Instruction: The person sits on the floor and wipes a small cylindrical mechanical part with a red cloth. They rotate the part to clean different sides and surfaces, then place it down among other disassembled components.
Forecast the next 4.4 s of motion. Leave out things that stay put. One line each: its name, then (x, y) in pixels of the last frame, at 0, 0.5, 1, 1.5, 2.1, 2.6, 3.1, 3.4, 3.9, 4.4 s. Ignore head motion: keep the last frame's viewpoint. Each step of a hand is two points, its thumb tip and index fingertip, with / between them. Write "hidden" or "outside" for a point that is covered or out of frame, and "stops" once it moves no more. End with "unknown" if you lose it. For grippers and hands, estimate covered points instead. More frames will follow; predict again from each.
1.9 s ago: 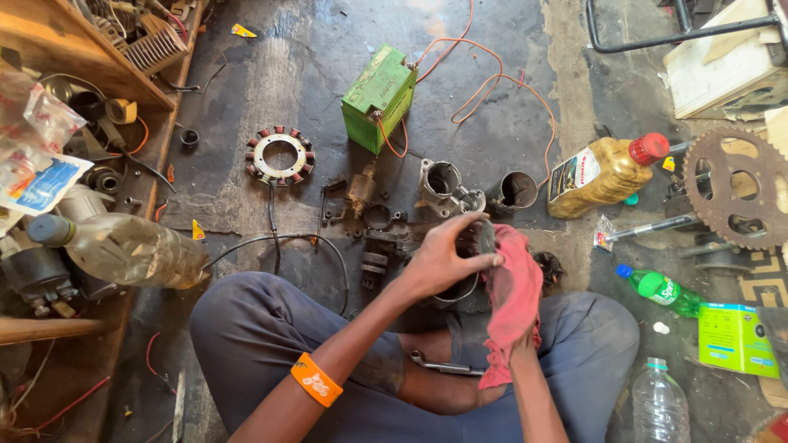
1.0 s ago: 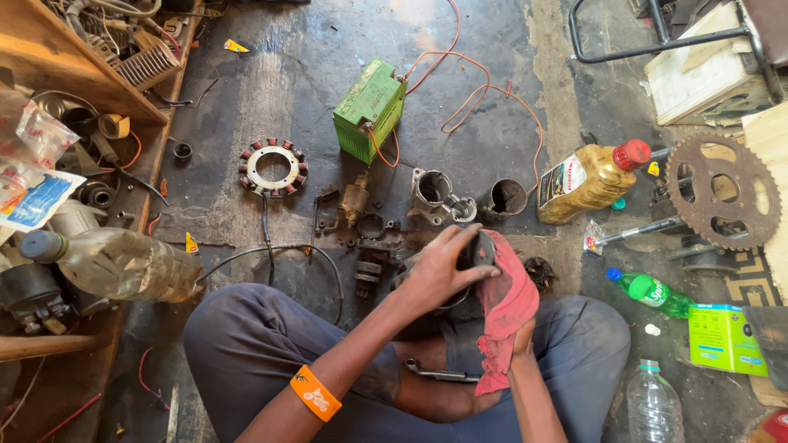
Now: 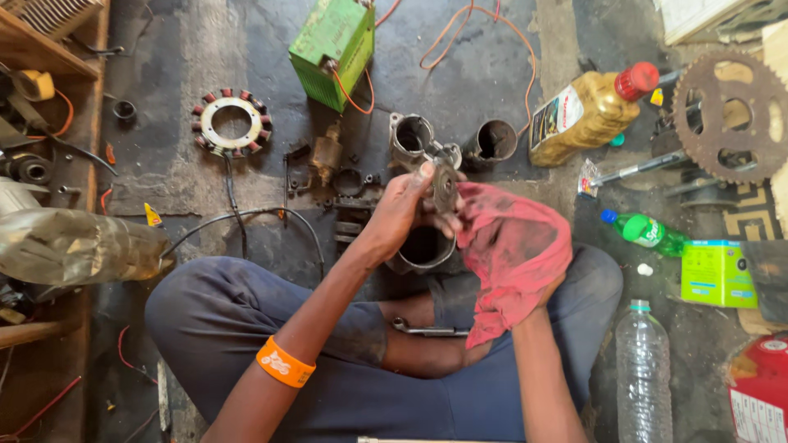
red cloth: (513, 252) (491, 251) (473, 257) (474, 259) (483, 251) (485, 256) (494, 259) (476, 258) (509, 257) (507, 258)
small dark cylindrical metal part: (443, 190) (465, 215) (457, 230) (459, 235) (456, 238) (463, 248) (461, 243) (451, 241) (454, 229) (454, 231)
left hand: (424, 166)/(458, 183) (448, 193)/(466, 222) (455, 197)/(468, 230) (463, 205)/(459, 249) (462, 208)/(443, 247) (477, 232)/(452, 250) (465, 216)/(445, 253) (460, 213)/(440, 245) (453, 198)/(443, 244) (455, 199)/(444, 246)
right hand: (520, 242)/(501, 219) (492, 253)/(474, 232) (469, 239)/(474, 220) (490, 236)/(480, 240) (478, 240)/(473, 226) (486, 237)/(477, 227) (516, 238)/(493, 218) (472, 242)/(470, 224) (552, 235)/(526, 216) (551, 244)/(524, 222)

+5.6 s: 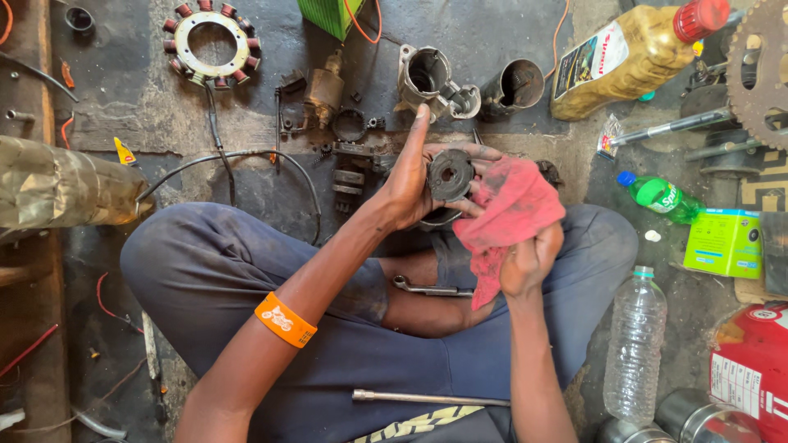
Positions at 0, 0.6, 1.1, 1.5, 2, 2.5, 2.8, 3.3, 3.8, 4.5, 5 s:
red cloth: (508, 214) (489, 194) (499, 210) (521, 213) (526, 211) (484, 184) (474, 190) (477, 187) (477, 188) (468, 199) (460, 202)
small dark cylindrical metal part: (448, 175) (456, 177) (458, 180) (462, 184) (460, 182) hidden hidden hidden hidden hidden hidden
left hand: (418, 106)/(496, 159) (462, 139)/(491, 158) (456, 126)/(496, 157) (454, 122)/(507, 167) (450, 119)/(505, 163) (454, 126)/(488, 147) (453, 129)/(483, 153) (452, 123)/(480, 140) (461, 130)/(477, 153) (454, 114)/(486, 120) (438, 115)/(464, 133)
right hand: (524, 215)/(520, 185) (479, 209)/(473, 204) (526, 209)/(524, 186) (566, 200)/(550, 169) (561, 199)/(566, 166) (460, 208)/(457, 219) (456, 220)/(450, 221) (434, 219)/(437, 200) (449, 216)/(445, 213) (462, 227)/(472, 194) (431, 224)/(430, 199)

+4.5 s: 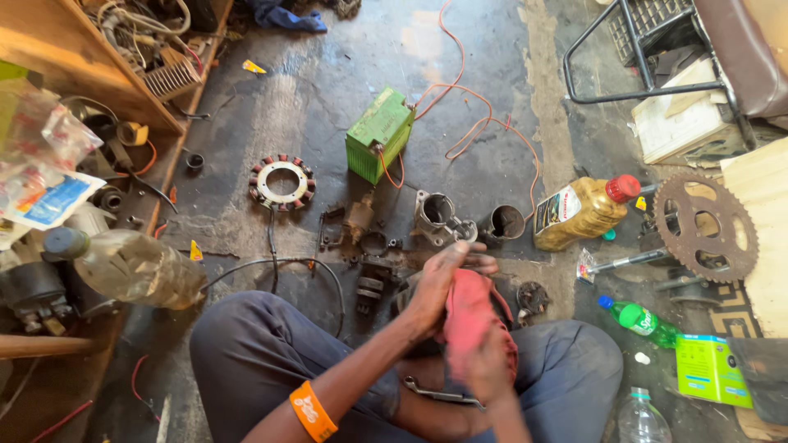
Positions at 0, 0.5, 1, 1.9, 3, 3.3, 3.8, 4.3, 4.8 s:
red cloth: (472, 315) (465, 317) (455, 320) (459, 314) (501, 339) (497, 340) (457, 333) (458, 331) (463, 325)
left hand: (458, 245)/(481, 252) (447, 247)/(466, 262) (426, 242)/(464, 264) (438, 250)/(479, 271) (426, 237)/(494, 279) (421, 234)/(495, 267) (428, 244)/(485, 284) (411, 231)/(464, 275) (416, 228)/(475, 271)
right hand: (468, 340)/(475, 311) (441, 335)/(440, 314) (432, 339)/(440, 307) (436, 333)/(452, 301) (540, 325)/(516, 306) (517, 338)/(506, 310) (447, 333)/(444, 343) (440, 334)/(442, 344) (465, 326)/(460, 309)

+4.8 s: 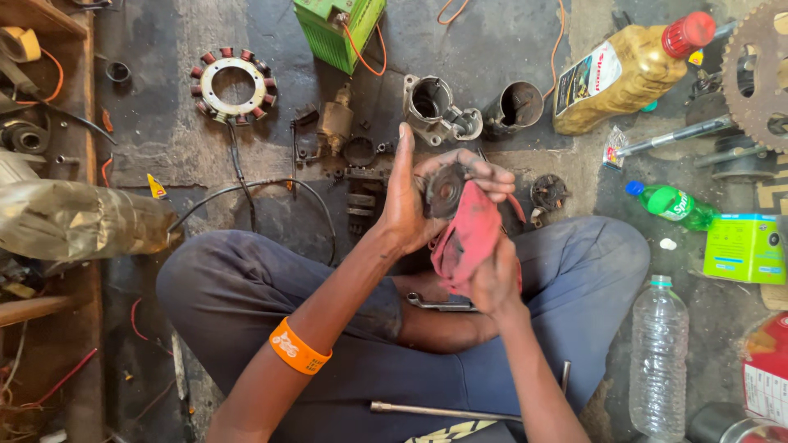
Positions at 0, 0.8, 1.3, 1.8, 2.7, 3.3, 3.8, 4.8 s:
red cloth: (470, 236) (464, 244) (453, 254) (460, 240) (440, 241) (449, 244) (448, 247) (466, 264)
small dark cylindrical metal part: (443, 192) (452, 188) (441, 173) (451, 176) (421, 174) (428, 181) (430, 181) (434, 190)
left hand: (397, 127)/(479, 176) (454, 149)/(470, 170) (446, 136)/(458, 151) (458, 147)/(468, 159) (387, 115)/(449, 158) (392, 112)/(460, 169) (395, 117)/(463, 172) (401, 115)/(493, 160)
right hand: (472, 238)/(466, 217) (434, 250)/(436, 235) (427, 257)/(426, 225) (429, 250)/(443, 216) (436, 257)/(436, 239) (447, 242)/(442, 223) (451, 245)/(440, 233) (476, 259)/(450, 234)

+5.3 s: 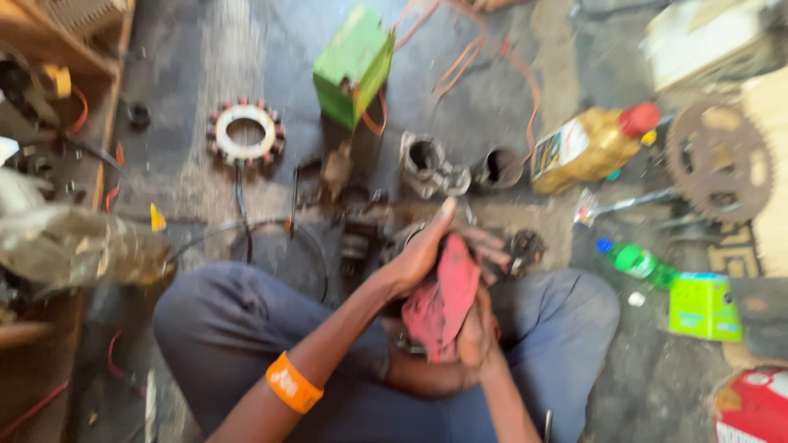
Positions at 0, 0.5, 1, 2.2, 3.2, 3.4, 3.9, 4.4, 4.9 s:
red cloth: (445, 302) (439, 304) (435, 307) (520, 339) (459, 297) (453, 301) (439, 308) (421, 312) (430, 306)
small dark cylindrical metal part: hidden hidden hidden (424, 226) (464, 239) (468, 235) (450, 253) (457, 250) (445, 251)
left hand: (448, 198)/(500, 245) (444, 196)/(483, 241) (436, 189)/(473, 230) (383, 168)/(467, 185) (463, 216)/(488, 208) (480, 249)/(491, 197) (459, 215)/(482, 220) (459, 211)/(470, 242) (445, 195)/(463, 240)
right hand: (464, 293)/(449, 263) (454, 291)/(442, 264) (449, 292)/(435, 268) (538, 311)/(500, 274) (526, 251)/(497, 223) (508, 251)/(489, 229) (456, 270)/(456, 250) (463, 247)/(452, 247) (439, 273)/(441, 263)

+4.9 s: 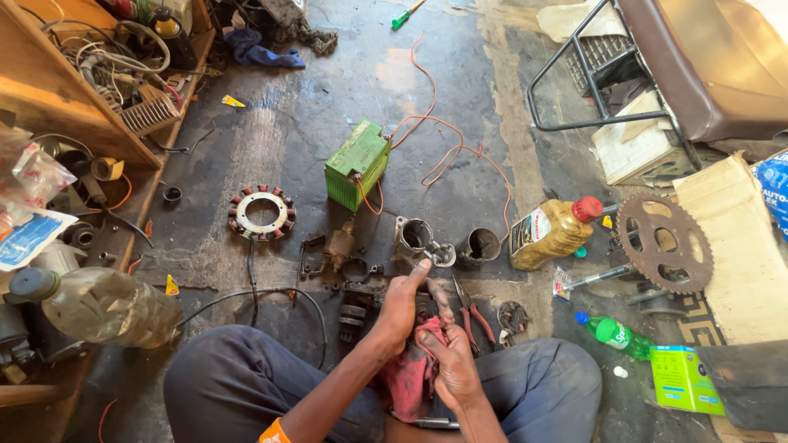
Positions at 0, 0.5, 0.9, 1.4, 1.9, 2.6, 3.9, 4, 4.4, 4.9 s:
red cloth: (412, 367) (424, 361) (444, 356) (444, 362) (461, 376) (473, 364) (457, 369) (458, 367) (455, 364) (448, 363)
small dark cylindrical metal part: (425, 310) (418, 302) (414, 298) (435, 291) (452, 330) (446, 293) (460, 309) stops
left hand: (424, 262)/(440, 300) (390, 246)/(428, 278) (376, 243)/(431, 271) (440, 260)/(451, 285) (455, 359)/(471, 318) (450, 315)/(456, 267) (463, 334)/(465, 282) (466, 333)/(460, 280) (453, 295)/(452, 290) (453, 294)/(442, 294)
right hand: (421, 334)/(422, 325) (459, 328)/(435, 303) (522, 343)/(496, 343) (492, 341)/(473, 316) (521, 337)/(508, 321) (533, 349)/(519, 322) (508, 328)/(492, 305) (508, 327)/(490, 304) (510, 323)/(490, 302) (467, 327)/(472, 305)

